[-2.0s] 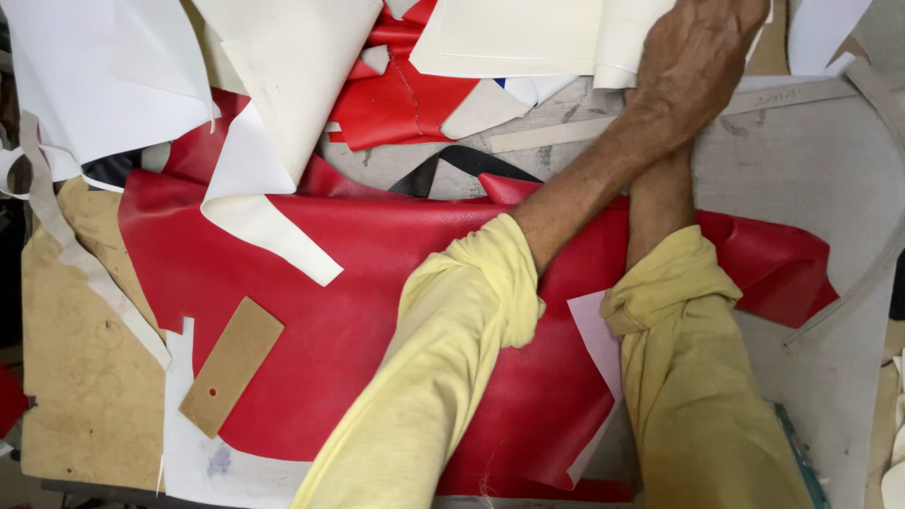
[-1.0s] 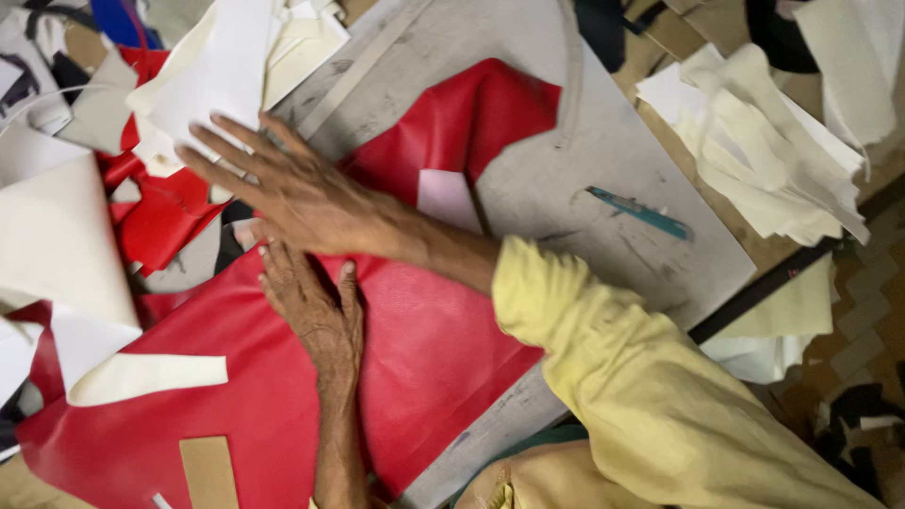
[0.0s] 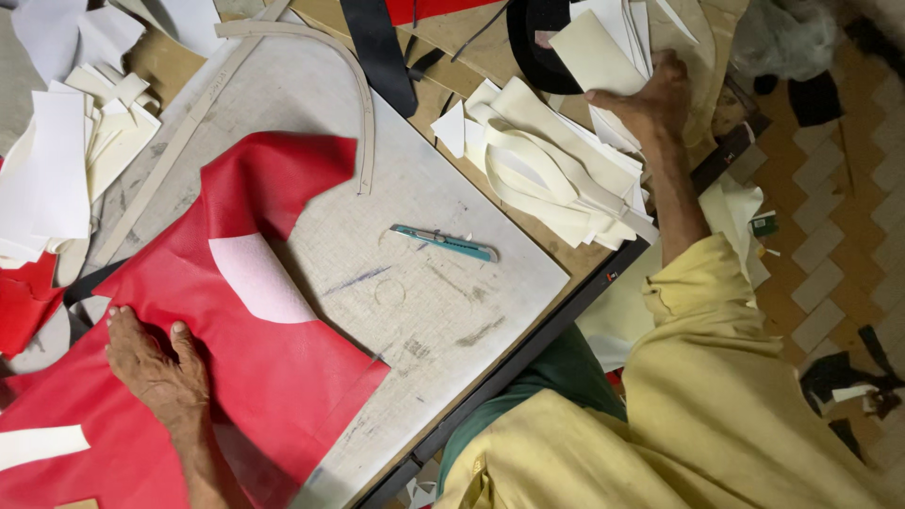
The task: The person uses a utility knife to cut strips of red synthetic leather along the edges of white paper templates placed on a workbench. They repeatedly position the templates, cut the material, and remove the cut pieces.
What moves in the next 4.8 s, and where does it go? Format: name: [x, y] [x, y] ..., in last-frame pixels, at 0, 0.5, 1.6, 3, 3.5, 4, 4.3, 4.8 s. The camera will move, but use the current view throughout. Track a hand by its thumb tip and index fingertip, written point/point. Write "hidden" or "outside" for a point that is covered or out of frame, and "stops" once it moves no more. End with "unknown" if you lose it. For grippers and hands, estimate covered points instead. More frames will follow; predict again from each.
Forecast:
pale pink template strip with red reverse: [337, 431] [337, 431] [337, 431] [362, 489] [299, 425] [292, 424] [291, 424] [289, 434]
left hand: [183, 322]/[125, 309] [182, 326]/[124, 311] outside outside [249, 490]/[225, 475] [233, 491]/[215, 485] [220, 493]/[203, 486] [230, 489]/[213, 481]
right hand: [592, 94]/[642, 62] [589, 111]/[638, 68] [409, 336]/[395, 316] [433, 438]/[437, 435] [364, 329]/[366, 322] [365, 317]/[365, 311] [365, 318]/[370, 309] [379, 357]/[349, 342]

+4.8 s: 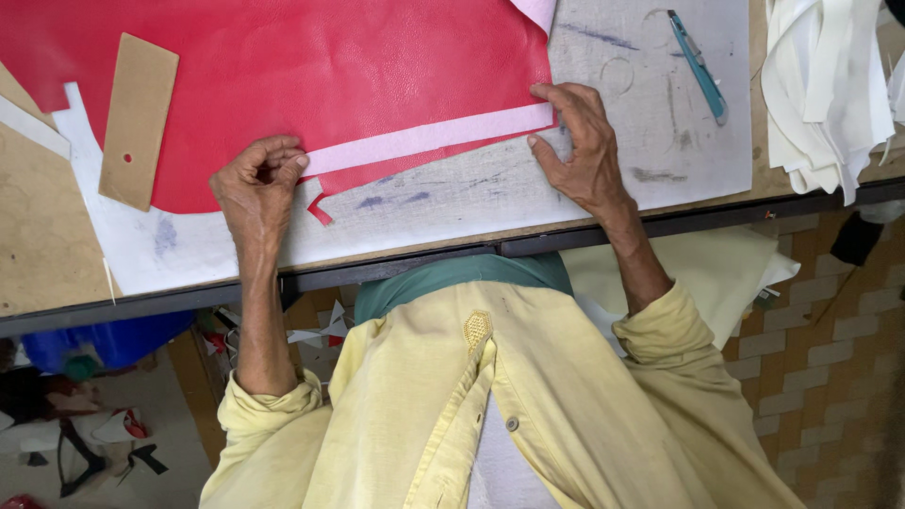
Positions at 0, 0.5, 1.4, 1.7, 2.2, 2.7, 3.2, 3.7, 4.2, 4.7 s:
teal utility knife: [697, 66] [697, 66] [697, 66] [697, 66] [691, 55] [729, 49] [356, 140] [351, 136] [398, 131] [438, 124]
left hand: [302, 159]/[294, 139] [295, 151]/[283, 131] [388, 209]/[363, 141] [405, 220]/[384, 148] [385, 199]/[348, 135] [273, 192]/[250, 173] [322, 178]/[281, 131] [321, 180]/[279, 131] [324, 178]/[282, 131] [414, 171]/[352, 123]
right hand: [540, 135]/[543, 92] [535, 131]/[527, 126] [440, 191]/[437, 132] [514, 173]/[532, 111] [701, 95]/[707, 74] [718, 46]/[722, 24] [347, 146]/[311, 138] [336, 162]/[304, 147] [374, 154]/[350, 140] [402, 144]/[391, 136]

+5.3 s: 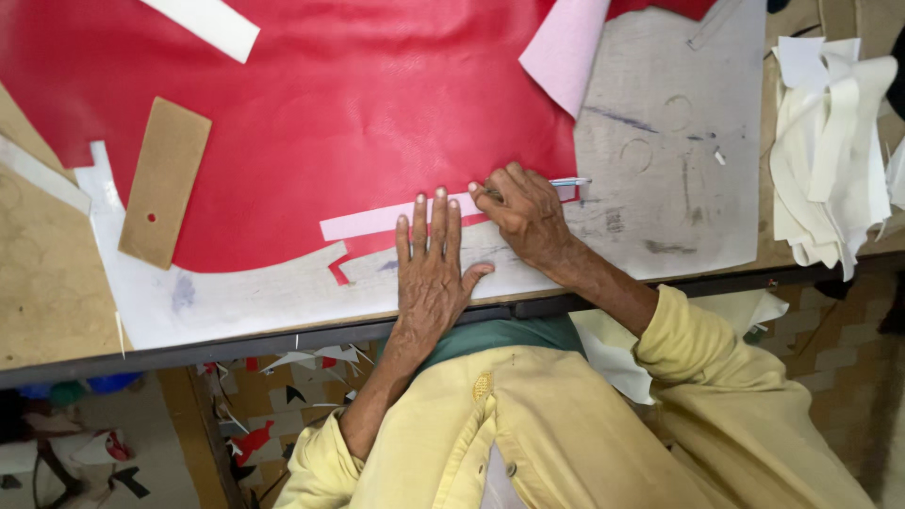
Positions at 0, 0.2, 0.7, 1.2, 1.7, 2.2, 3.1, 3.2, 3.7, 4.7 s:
teal utility knife: [534, 185] [605, 179] [599, 215] [582, 214] [619, 219] [627, 208] [326, 262] [328, 260] [359, 322] [393, 224]
left hand: [495, 267]/[450, 203] [496, 267]/[448, 203] [501, 243]/[528, 205] [518, 230]/[555, 198] [517, 228]/[554, 195] [499, 235]/[524, 199] [328, 221]/[360, 211] [338, 221]/[363, 215] [342, 231]/[366, 221] [356, 232]/[322, 217]
right hand: [484, 198]/[481, 192] [547, 188]/[546, 186] [590, 211]/[593, 195] [564, 217]/[570, 196] [596, 228]/[603, 216] [617, 207]/[625, 191] [343, 255]/[347, 243] [343, 255]/[347, 240] [377, 320]/[370, 298] [410, 204]/[391, 199]

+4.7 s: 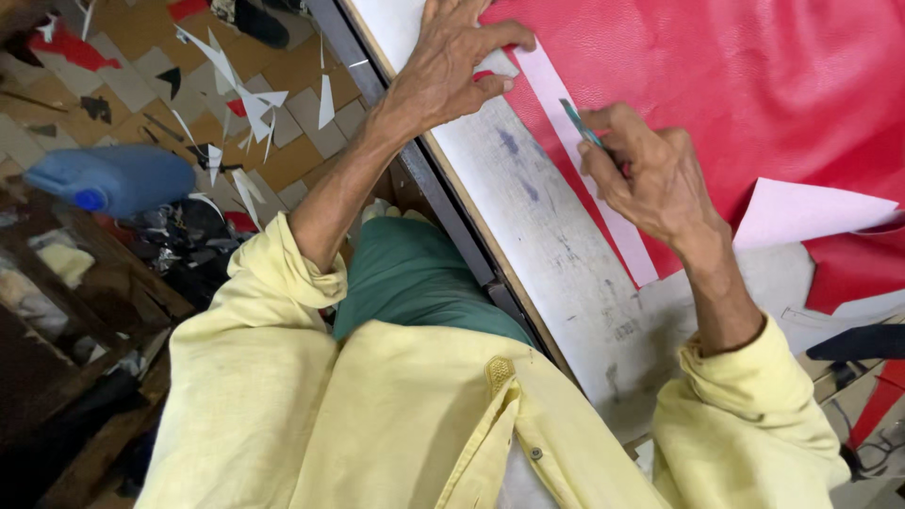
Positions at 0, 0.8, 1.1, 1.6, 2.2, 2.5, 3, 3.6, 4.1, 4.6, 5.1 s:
teal utility knife: [591, 136] [548, 104] [563, 138] [571, 136] [594, 195] [599, 207] [599, 203] [621, 255] [633, 267] [628, 263] [661, 356]
left hand: [514, 93]/[527, 46] [503, 103]/[522, 68] [511, 103]/[525, 66] [551, 151]/[543, 92] [553, 154]/[541, 86] [556, 150]/[542, 89] [574, 208]/[569, 146] [576, 204]/[568, 144] [574, 215]/[579, 163] [599, 244]/[605, 197] [601, 247]/[608, 195]
right hand: [594, 143]/[595, 121] [536, 103]/[533, 86] [554, 136]/[547, 116] [562, 143]/[559, 127] [581, 193]/[579, 173] [588, 204]/[587, 187] [587, 209]/[584, 183] [608, 250]/[605, 228] [616, 261]/[614, 239] [618, 265]/[616, 243] [651, 353]/[653, 329]

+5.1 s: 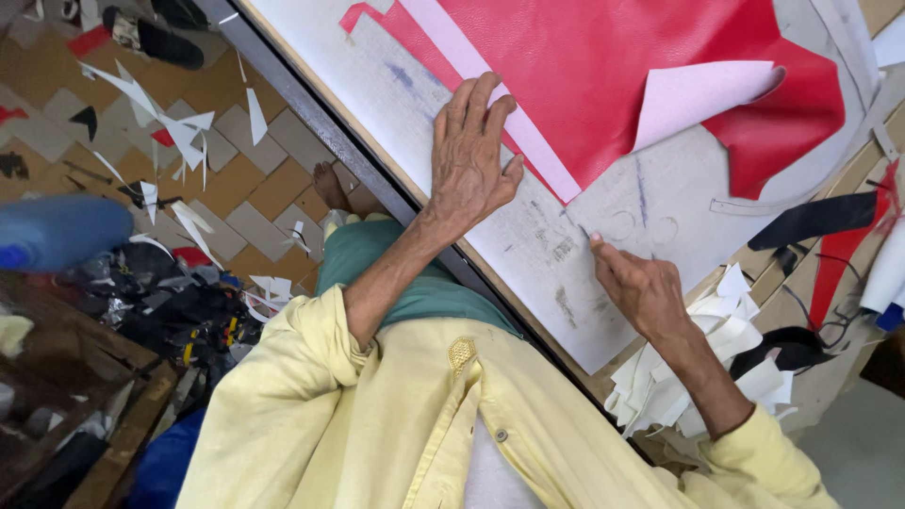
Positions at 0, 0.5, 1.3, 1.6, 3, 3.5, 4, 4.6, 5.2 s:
large red synthetic leather sheet: [594, 35] [594, 35] [594, 35] [594, 35] [594, 35] [594, 35] [594, 35] outside outside
teal utility knife: [602, 257] [613, 253] hidden hidden [640, 353] stops
pale pink template strip with red reverse: [492, 88] [492, 88] [544, 267] [621, 326] [672, 276] stops
red leather strip: hidden hidden [555, 275] [632, 331] [662, 287] stops
tapered red leather offcut with hooked end: [431, 64] [431, 64] [431, 64] [431, 64] [431, 64] [354, 165] hidden hidden hidden
left hand: [520, 161]/[511, 101] [517, 154]/[522, 134] [503, 214]/[540, 225] [675, 246]/[681, 259] outside outside outside outside unknown
right hand: [597, 262]/[592, 236] [594, 260]/[610, 220] [552, 377]/[575, 341] [560, 405]/[587, 390] [511, 170]/[527, 152] [387, 224]/[382, 210] [491, 211]/[523, 197] [781, 151]/[812, 153] unknown

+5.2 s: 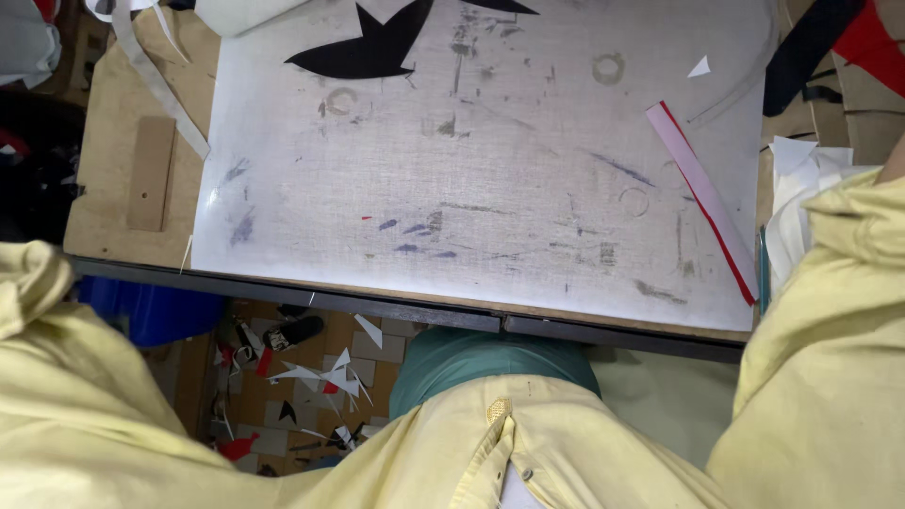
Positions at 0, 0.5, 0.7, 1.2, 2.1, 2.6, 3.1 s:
large red synthetic leather sheet: [371, 132] [309, 163] [343, 174] [347, 189] [381, 158] [401, 158] [401, 158]
pale pink template strip with red reverse: [703, 195] [703, 195] [703, 195] [703, 195] [698, 184] [697, 174] [710, 167]

